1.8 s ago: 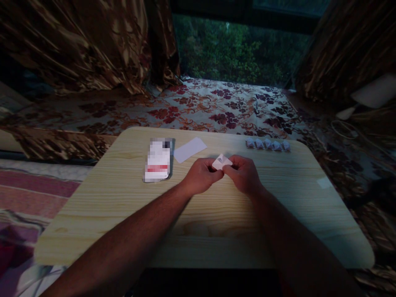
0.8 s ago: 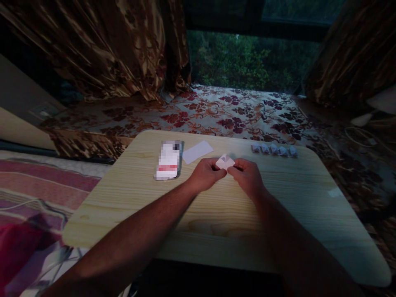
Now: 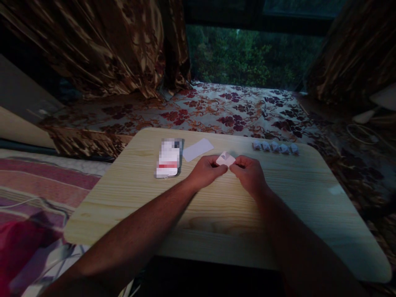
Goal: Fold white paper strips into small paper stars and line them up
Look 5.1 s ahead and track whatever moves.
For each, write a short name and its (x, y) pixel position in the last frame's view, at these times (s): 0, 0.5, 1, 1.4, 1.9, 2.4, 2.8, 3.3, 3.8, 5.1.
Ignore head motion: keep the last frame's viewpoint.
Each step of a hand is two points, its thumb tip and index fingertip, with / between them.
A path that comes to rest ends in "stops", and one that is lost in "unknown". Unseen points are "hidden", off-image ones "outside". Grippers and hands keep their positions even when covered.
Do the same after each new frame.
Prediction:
small folded white paper: (226, 159) (224, 159) (225, 160) (226, 157) (225, 163) (224, 164) (225, 169) (225, 168) (223, 165) (221, 159)
left hand: (228, 169)/(227, 170) (226, 163)/(225, 163) (227, 165)/(226, 165) (229, 164)/(225, 162) (223, 156)/(222, 157) (222, 156)/(222, 156) (226, 162)/(224, 159) (228, 166)/(225, 161) (226, 165)/(224, 156) (224, 164)/(222, 154)
right hand: (231, 167)/(233, 171) (228, 168)/(231, 170) (229, 169)/(231, 171) (231, 166)/(234, 171) (229, 169)/(233, 172) (228, 166)/(230, 165) (229, 165)/(230, 161) (230, 165)/(230, 162) (228, 165)/(230, 163) (227, 166)/(227, 162)

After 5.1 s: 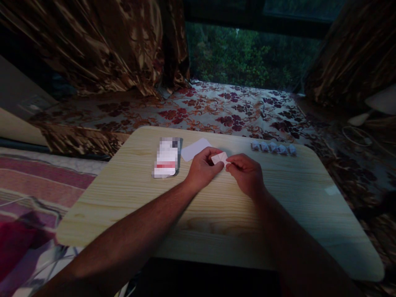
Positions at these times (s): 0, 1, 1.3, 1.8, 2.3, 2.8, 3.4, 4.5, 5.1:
small folded white paper: (220, 159) (222, 174) (222, 180) (223, 185) (223, 186) (225, 185) (227, 184) (227, 184) (226, 179)
left hand: (223, 164)/(222, 155) (225, 170)/(225, 163) (224, 176)/(227, 166) (224, 182)/(229, 168) (225, 183)/(228, 168) (227, 181)/(228, 166) (227, 181)/(228, 166) (230, 181)/(229, 166) (229, 177)/(227, 161)
right hand: (227, 166)/(227, 162) (229, 174)/(227, 173) (229, 177)/(227, 176) (229, 180)/(227, 180) (228, 179)/(226, 181) (228, 176)/(227, 178) (228, 176)/(227, 176) (229, 176)/(227, 171) (230, 172)/(229, 170)

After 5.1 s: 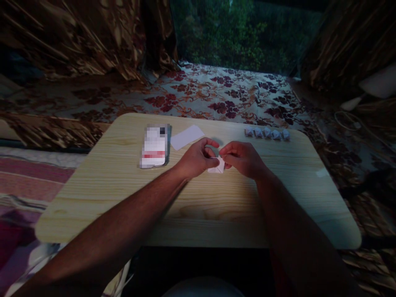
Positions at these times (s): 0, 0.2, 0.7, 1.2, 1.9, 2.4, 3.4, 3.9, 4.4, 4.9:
small folded white paper: (218, 166) (218, 166) (217, 167) (219, 159) (220, 157) (219, 158) (217, 157) (216, 154) (215, 154) (215, 148)
left hand: (221, 164)/(218, 148) (221, 162)/(218, 147) (221, 163)/(219, 149) (221, 163)/(219, 147) (224, 160)/(219, 147) (222, 161)/(218, 154) (221, 160)/(218, 157) (218, 155)/(215, 158) (219, 156)/(218, 159) (221, 157)/(218, 156)
right hand: (222, 159)/(221, 156) (222, 161)/(222, 162) (221, 161)/(222, 164) (223, 156)/(222, 159) (222, 156)/(223, 160) (221, 157)/(222, 160) (222, 155)/(223, 158) (222, 156)/(223, 159) (221, 158)/(223, 162) (223, 150)/(224, 154)

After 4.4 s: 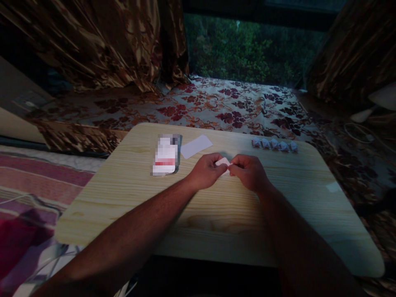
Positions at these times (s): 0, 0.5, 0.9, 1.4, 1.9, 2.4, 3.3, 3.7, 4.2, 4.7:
small folded white paper: (224, 164) (224, 159) (223, 155) stops
left hand: (228, 167)/(226, 169) (230, 167)/(227, 166) (228, 163)/(226, 164) (227, 160)/(223, 162) (228, 161)/(225, 164) (226, 164)/(224, 165) (225, 163)/(225, 164) (225, 160)/(224, 163) (225, 158)/(224, 162) (225, 157)/(223, 163)
right hand: (230, 168)/(232, 173) (232, 161)/(233, 165) (231, 160)/(233, 159) (228, 162)/(230, 161) (231, 162)/(230, 163) (231, 163)/(230, 163) (231, 164)/(227, 169) (230, 165)/(225, 168) (229, 159)/(229, 165) (229, 161)/(228, 162)

